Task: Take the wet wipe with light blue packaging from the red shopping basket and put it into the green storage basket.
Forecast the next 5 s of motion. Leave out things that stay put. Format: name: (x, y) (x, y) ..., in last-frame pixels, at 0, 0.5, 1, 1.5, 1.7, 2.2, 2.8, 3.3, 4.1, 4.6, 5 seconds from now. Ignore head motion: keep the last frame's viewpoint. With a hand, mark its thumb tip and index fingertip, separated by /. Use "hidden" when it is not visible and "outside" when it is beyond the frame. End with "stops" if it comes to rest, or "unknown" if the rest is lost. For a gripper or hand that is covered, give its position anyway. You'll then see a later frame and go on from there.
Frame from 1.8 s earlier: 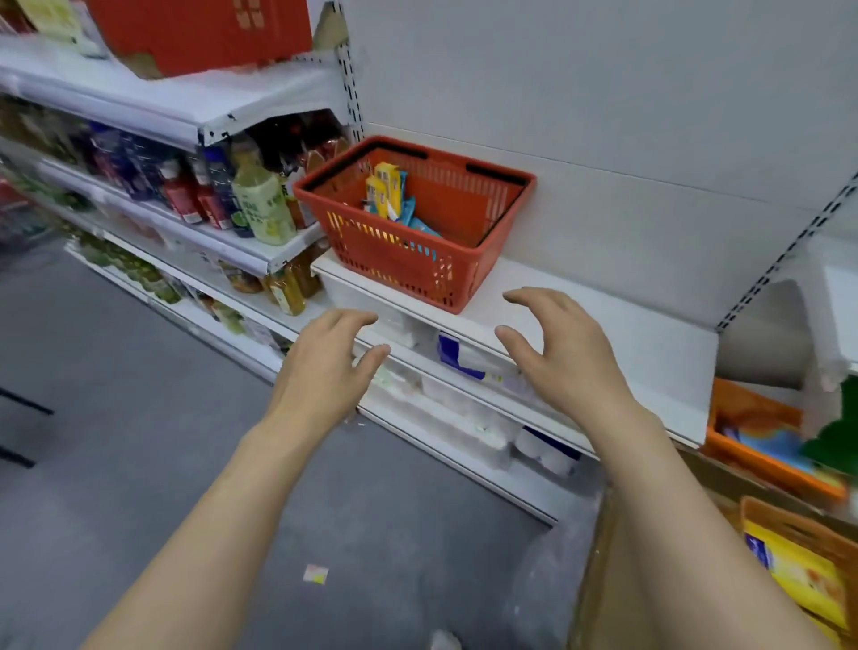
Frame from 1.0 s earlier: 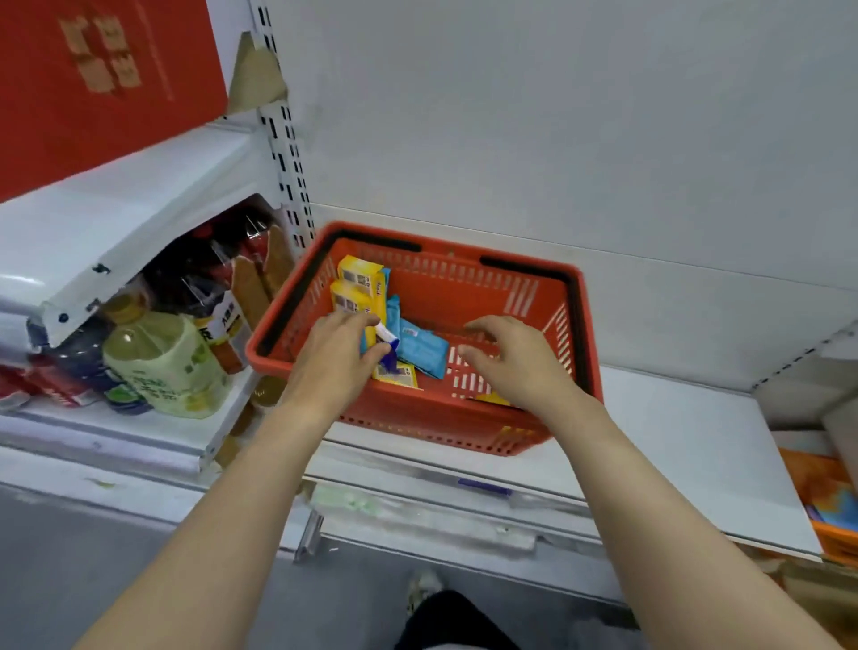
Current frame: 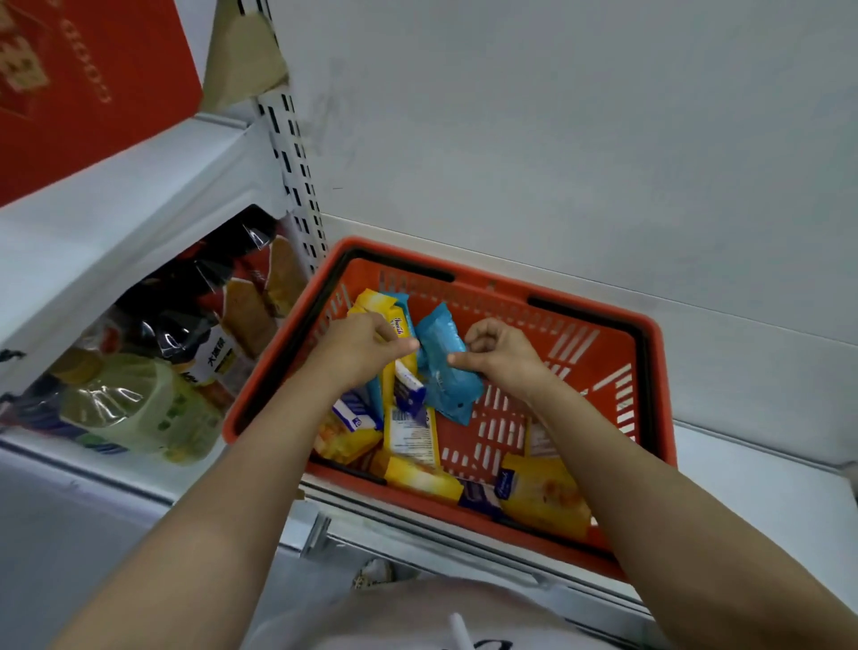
light blue wet wipe pack: (449, 365) (450, 391) (468, 392) (464, 349) (421, 342) (551, 412) hidden hidden hidden hidden outside
light blue wet wipe pack: hidden (385, 353) (393, 348) (399, 337) (389, 334) (487, 378) outside outside outside outside outside
left hand: (420, 341)/(398, 343) (383, 343)/(378, 323) (387, 328)/(387, 318) (395, 308)/(394, 308) (398, 303)/(398, 304) (492, 358)/(489, 354) outside outside unknown
right hand: (446, 359)/(463, 344) (442, 379)/(461, 361) (467, 392)/(478, 388) (437, 339)/(441, 336) (437, 326)/(435, 344) (547, 429)/(554, 417) unknown

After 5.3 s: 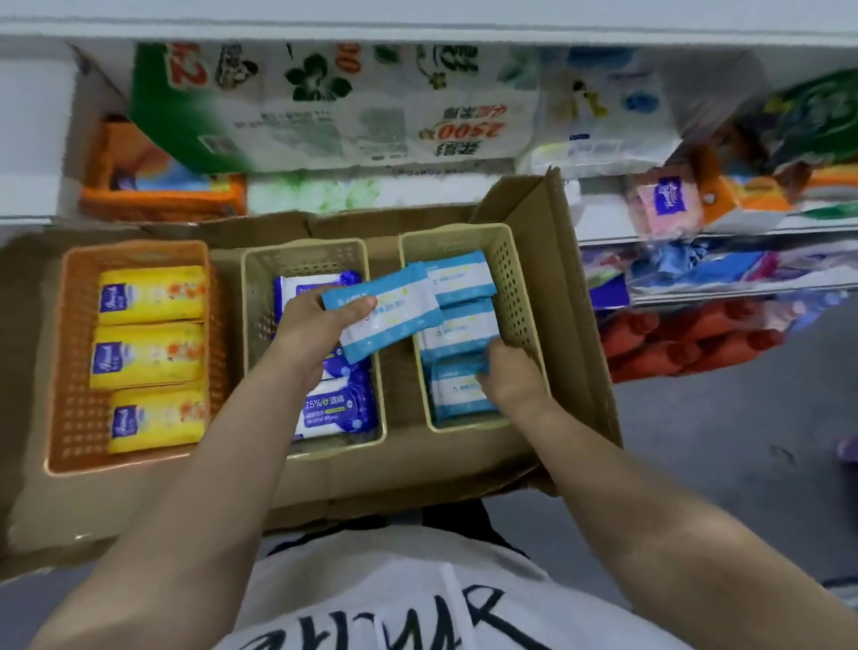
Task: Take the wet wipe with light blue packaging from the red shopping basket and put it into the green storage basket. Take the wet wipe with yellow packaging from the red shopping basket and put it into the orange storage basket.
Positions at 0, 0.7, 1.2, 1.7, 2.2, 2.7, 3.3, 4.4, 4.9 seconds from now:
light blue wet wipe pack: (461, 389) (480, 382) stops
light blue wet wipe pack: (383, 311) (461, 280) stops
left hand: (375, 302)/(361, 297) (419, 295)/(402, 281) (416, 290)/(407, 272) (413, 290)/(405, 272) (281, 276)/(259, 250) outside outside outside outside
right hand: (483, 372)/(488, 352) (469, 268)/(473, 256) (466, 312)/(467, 297) (465, 311)/(458, 291) (394, 227)/(395, 202) outside outside outside outside

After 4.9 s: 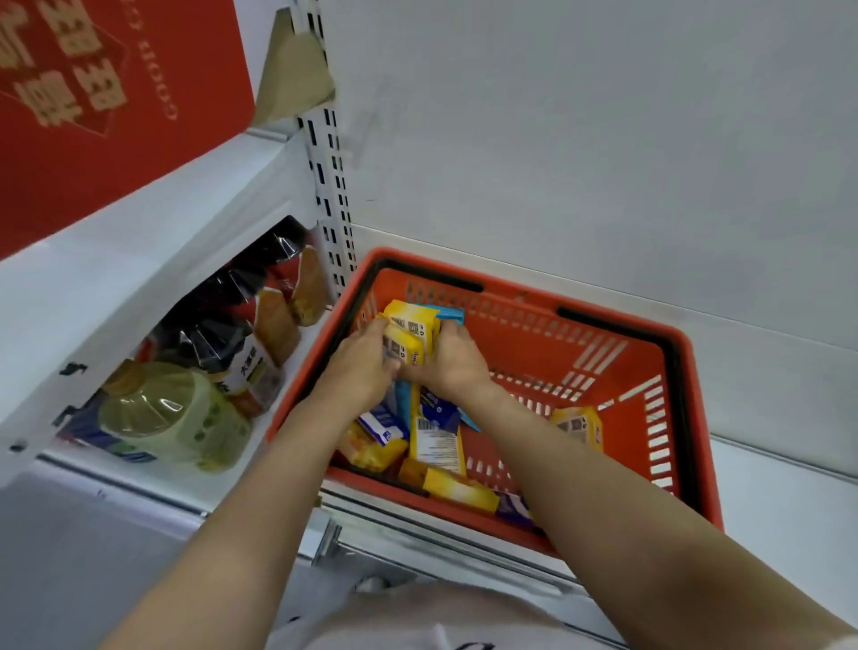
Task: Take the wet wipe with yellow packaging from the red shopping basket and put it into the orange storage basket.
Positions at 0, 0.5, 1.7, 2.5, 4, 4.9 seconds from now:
yellow wet wipe pack: (416, 326) (468, 318) (504, 365) outside outside outside
yellow wet wipe pack: (401, 348) (437, 332) (459, 345) outside outside outside
left hand: (394, 355)/(387, 313) (442, 321)/(431, 303) (474, 349)/(472, 339) outside outside outside
right hand: (390, 370)/(435, 335) (446, 315)/(452, 311) (510, 393)/(559, 345) unknown

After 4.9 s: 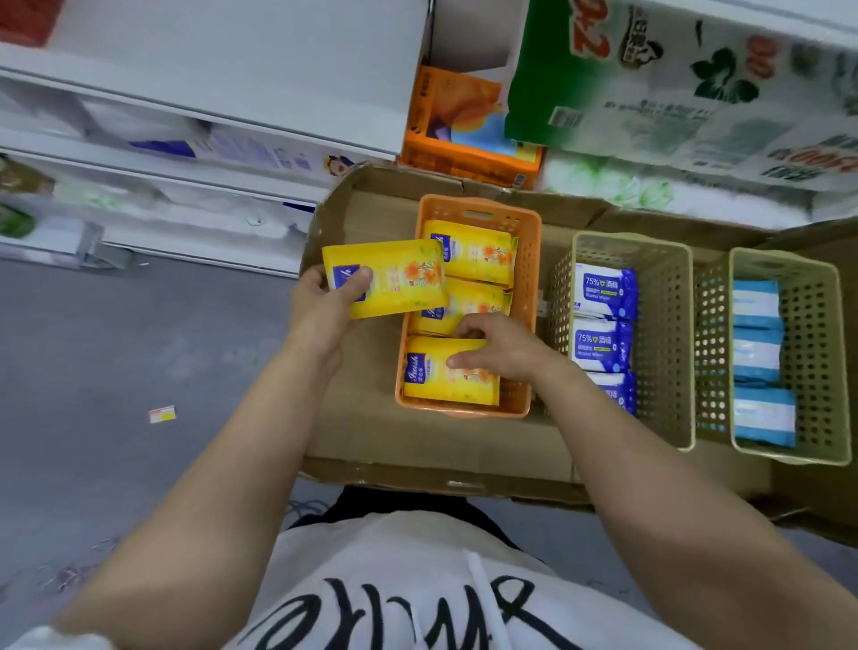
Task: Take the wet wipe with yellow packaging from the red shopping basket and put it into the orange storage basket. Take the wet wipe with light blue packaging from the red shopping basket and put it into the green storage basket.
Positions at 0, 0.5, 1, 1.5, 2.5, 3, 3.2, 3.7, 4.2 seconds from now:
yellow wet wipe pack: (385, 277) (427, 259) (499, 241) (461, 243) (468, 248) stops
left hand: (370, 271)/(354, 269) (405, 255)/(397, 253) (417, 246)/(399, 240) (420, 268)/(415, 252) (395, 255)/(381, 230) outside outside outside outside
right hand: (447, 365)/(451, 342) (491, 290)/(491, 259) (512, 227)/(535, 214) (476, 238)/(502, 212) (468, 234)/(478, 212) (240, 167)/(253, 82) outside outside outside

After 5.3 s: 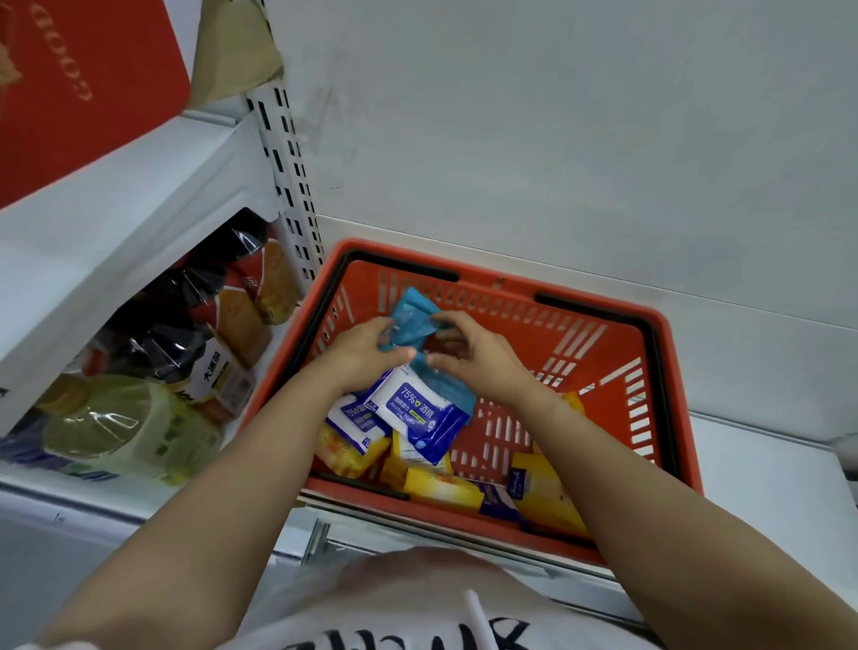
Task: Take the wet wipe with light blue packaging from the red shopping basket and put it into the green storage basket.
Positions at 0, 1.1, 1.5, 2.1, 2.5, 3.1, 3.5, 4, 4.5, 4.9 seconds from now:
light blue wet wipe pack: (416, 322) (469, 347) (476, 360) (517, 332) (594, 398) outside outside outside outside outside
light blue wet wipe pack: hidden hidden (413, 365) (430, 338) (524, 400) outside outside outside outside outside
left hand: (415, 348)/(395, 317) (406, 339)/(400, 336) (410, 367)/(397, 328) (436, 309)/(431, 306) (536, 350)/(533, 348) outside outside outside outside outside
right hand: (425, 360)/(433, 323) (469, 358)/(489, 356) (477, 367)/(498, 368) (509, 345)/(520, 343) (583, 411)/(588, 403) outside outside outside outside outside

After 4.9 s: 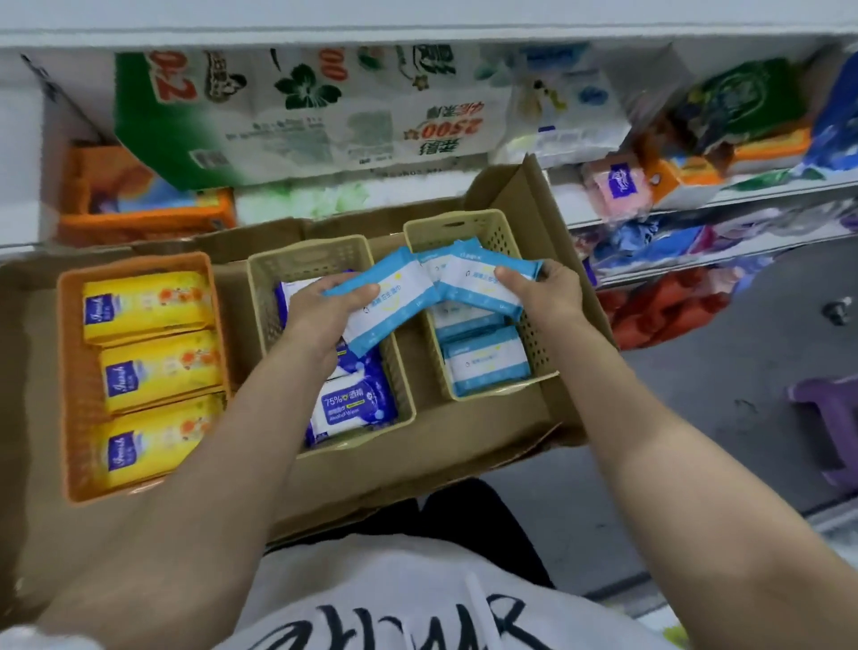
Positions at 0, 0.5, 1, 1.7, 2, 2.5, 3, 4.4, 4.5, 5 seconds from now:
light blue wet wipe pack: (485, 279) (445, 260) (447, 259) (447, 259) (447, 259) (447, 259) (447, 259) hidden hidden hidden
light blue wet wipe pack: (385, 299) (386, 293) (445, 281) (462, 306) (465, 307) (465, 307) (465, 307) hidden hidden hidden
left hand: (381, 287)/(358, 277) (379, 285)/(358, 280) (437, 270)/(417, 271) (429, 295)/(410, 282) (428, 293)/(408, 281) (425, 293)/(406, 281) (365, 290)/(340, 271) unknown
right hand: (494, 269)/(512, 274) (446, 249)/(456, 242) (437, 263)/(435, 258) (465, 299)/(463, 274) (465, 301)/(458, 262) (463, 301)/(452, 259) (422, 236)/(415, 213) unknown

